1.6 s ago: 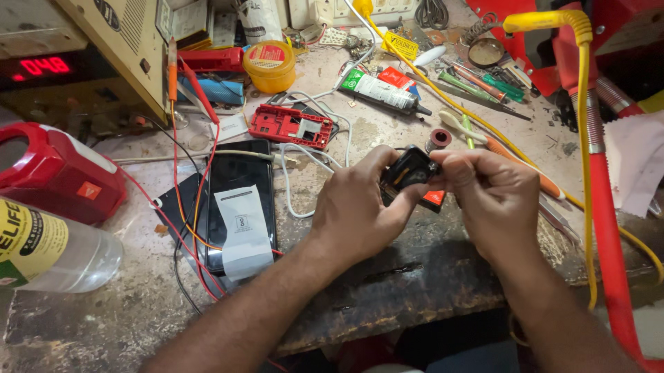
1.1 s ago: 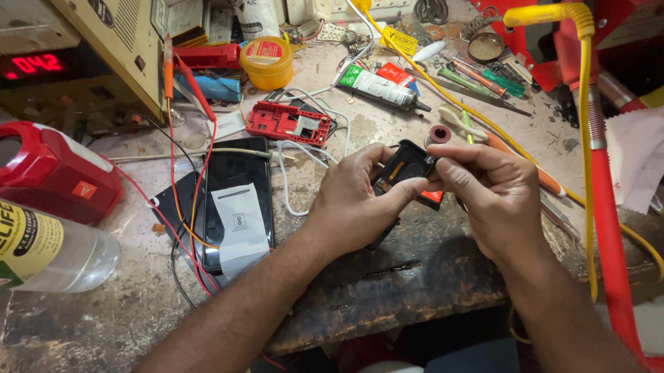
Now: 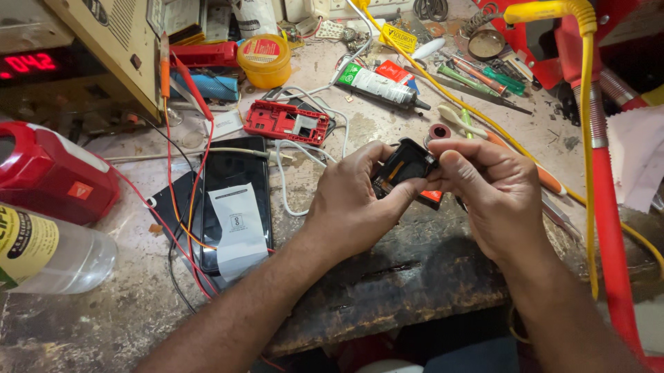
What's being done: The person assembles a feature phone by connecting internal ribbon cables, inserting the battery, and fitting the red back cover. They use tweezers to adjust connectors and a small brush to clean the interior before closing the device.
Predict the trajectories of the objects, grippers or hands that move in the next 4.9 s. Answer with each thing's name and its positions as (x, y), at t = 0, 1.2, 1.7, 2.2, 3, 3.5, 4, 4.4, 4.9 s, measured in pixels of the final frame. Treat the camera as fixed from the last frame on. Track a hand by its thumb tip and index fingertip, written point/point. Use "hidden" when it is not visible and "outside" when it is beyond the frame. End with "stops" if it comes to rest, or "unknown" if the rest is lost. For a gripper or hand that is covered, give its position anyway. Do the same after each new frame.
black feature phone body: (402, 176) (401, 177) (400, 180) (406, 212) (398, 219) (401, 215) (404, 213) (404, 211) (408, 209)
black metal tweezers: hidden hidden hidden hidden (449, 156) (477, 122) (536, 160) (527, 187) (523, 197)
left hand: (418, 186)/(398, 165) (416, 188)/(397, 160) (417, 190)/(395, 168) (416, 174)/(421, 152) (404, 178)/(405, 162) (413, 179)/(407, 158) (418, 182)/(418, 160) (418, 181)/(416, 156) (422, 178)/(422, 153)
right hand: (449, 156)/(436, 148) (445, 164)/(430, 150) (433, 177)/(429, 155) (439, 169)/(442, 148) (487, 155)/(485, 138) (482, 127)/(501, 88) (511, 161)/(539, 153) (482, 186)/(533, 174) (484, 178)/(499, 186)

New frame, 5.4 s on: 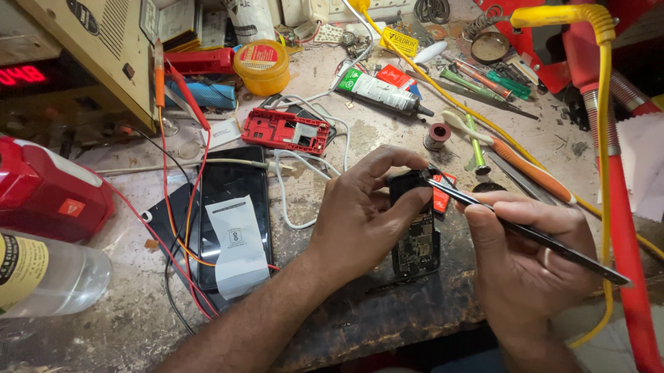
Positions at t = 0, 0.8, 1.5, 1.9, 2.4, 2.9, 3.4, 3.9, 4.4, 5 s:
black metal tweezers: (529, 232) (483, 266) (475, 267) (490, 276) (524, 192) (560, 191) (487, 224) (426, 252) (448, 233) (427, 254)
left hand: (427, 192)/(424, 166) (431, 202)/(427, 167) (420, 182)/(430, 181) (408, 173)/(413, 180) (410, 179)/(415, 174) (416, 182)/(420, 178) (416, 185)/(420, 177) (411, 180)/(416, 175) (413, 181)/(421, 177) (409, 185)/(407, 173)
right hand: (478, 207)/(512, 206) (434, 216)/(462, 228) (429, 224)/(451, 228) (439, 234)/(471, 231) (477, 186)/(494, 179) (529, 181)/(533, 178) (464, 203)/(461, 191) (429, 234)/(424, 206) (431, 229)/(427, 208) (420, 244)/(415, 214)

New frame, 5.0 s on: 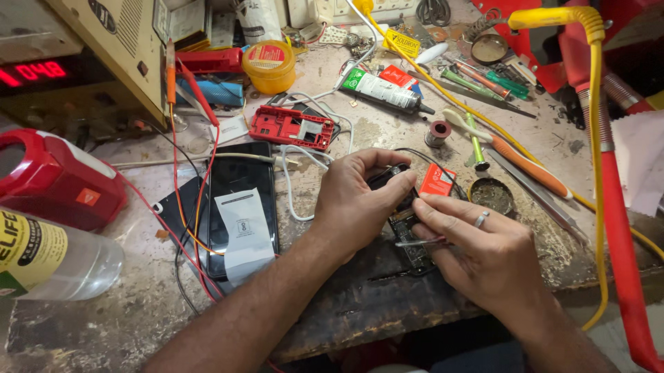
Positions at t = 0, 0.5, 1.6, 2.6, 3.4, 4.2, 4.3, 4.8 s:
black feature phone body: (407, 223) (411, 225) (411, 227) (400, 237) (408, 228) (410, 228) stops
red phone back housing: (292, 127) (292, 127) (292, 127) (292, 127) (417, 127) (425, 203) (417, 209) (423, 212)
black metal tweezers: (427, 241) (452, 217) (451, 195) hidden hidden (460, 161) stops
left hand: (411, 177)/(409, 166) (413, 180)/(409, 168) (415, 179)/(414, 164) (405, 212)/(400, 178) (400, 188)/(399, 170) (374, 143)/(410, 166) (376, 145)/(405, 168) (410, 177)/(418, 157)
right hand: (421, 232)/(416, 203) (428, 218)/(431, 201) (425, 207)/(424, 192) (370, 130)/(365, 110) (448, 125)/(447, 106) (448, 250)/(464, 209) (436, 256)/(453, 216) (428, 265)/(456, 213)

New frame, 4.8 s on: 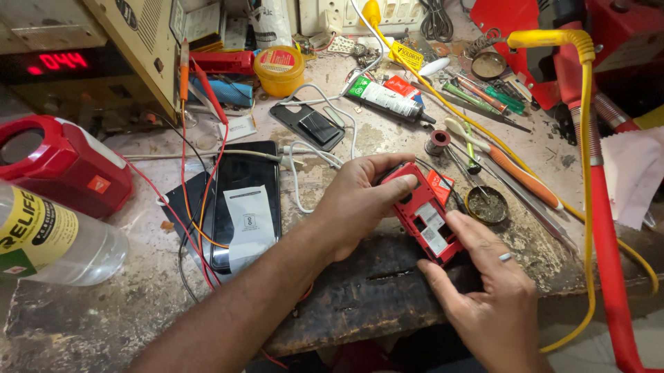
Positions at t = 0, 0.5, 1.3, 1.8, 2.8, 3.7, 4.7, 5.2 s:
black feature phone body: (413, 226) (412, 214) (424, 206) (425, 204) (445, 200) (435, 195) stops
red phone back housing: (423, 212) (424, 203) (434, 194) (431, 192) (452, 183) (445, 179) (445, 191) (448, 185)
left hand: (413, 179)/(420, 161) (424, 188)/(421, 162) (423, 178)/(422, 144) (426, 181)/(414, 135) (434, 193)/(427, 135) (423, 200)/(421, 133) (435, 192)/(436, 149) (435, 192)/(439, 146)
right hand: (427, 264)/(455, 215) (429, 258)/(453, 202) (447, 247)/(457, 191) (475, 224)/(460, 191) (482, 221)/(471, 190) (468, 224)/(494, 174) (466, 238)/(475, 184) (467, 225)/(484, 165)

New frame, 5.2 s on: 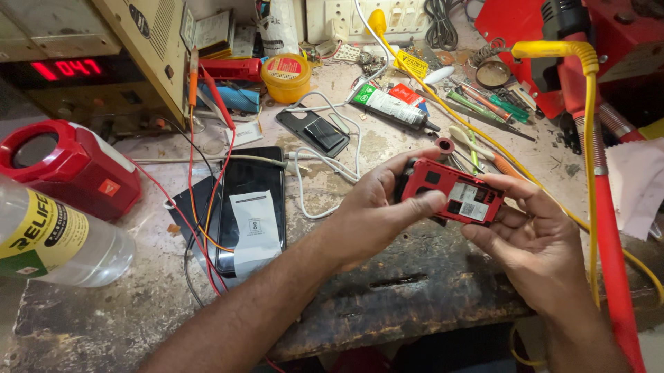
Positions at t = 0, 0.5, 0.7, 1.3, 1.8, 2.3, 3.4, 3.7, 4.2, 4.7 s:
black feature phone body: (440, 201) (452, 202) (455, 205) (462, 213) (467, 215) (447, 201) (440, 183) (447, 192) (447, 198) (457, 196)
red phone back housing: (452, 193) (469, 196) (473, 200) (479, 209) (477, 211) (454, 197) (433, 174) (442, 183) (440, 190) (449, 190)
left hand: (439, 200)/(443, 154) (445, 228)/(456, 149) (446, 231)/(458, 151) (446, 244)/(462, 152) (455, 246)/(459, 160) (428, 205)/(432, 153) (418, 174)/(415, 156) (432, 204)/(435, 173) (435, 207)/(439, 183) (441, 215)/(442, 166)
right hand: (471, 233)/(488, 174) (486, 242)/(491, 179) (483, 245)/(486, 177) (481, 245)/(488, 183) (480, 249)/(483, 187) (454, 224)/(476, 159) (452, 200)/(450, 166) (467, 205)/(463, 176) (465, 207)/(463, 178) (477, 208)/(482, 179)

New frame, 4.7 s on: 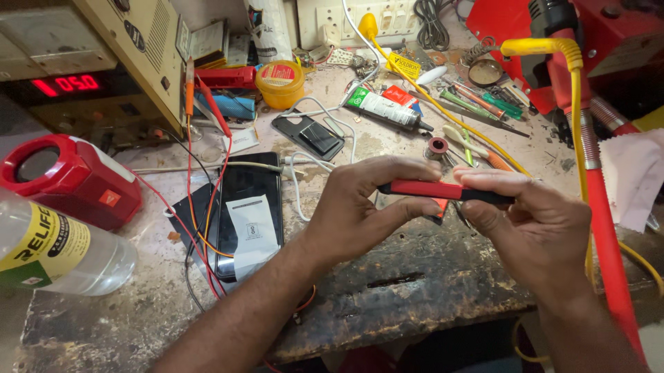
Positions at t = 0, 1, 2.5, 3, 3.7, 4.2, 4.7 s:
black feature phone body: (446, 195) (437, 186) (438, 182) (423, 183) (419, 175) (420, 186) (425, 169)
red phone back housing: (438, 190) (431, 193) (450, 184) (437, 187) (421, 183) (434, 191) (427, 181)
left hand: (430, 214)/(430, 166) (423, 201)/(421, 179) (428, 205)/(423, 174) (415, 193)/(417, 176) (423, 194)/(422, 165) (428, 196)/(428, 170) (423, 183)/(425, 159)
right hand: (467, 207)/(471, 177) (481, 182)/(462, 171) (496, 183)/(486, 168) (448, 192)/(444, 174) (446, 179)/(446, 164) (434, 192)/(440, 174) (451, 190)/(453, 163)

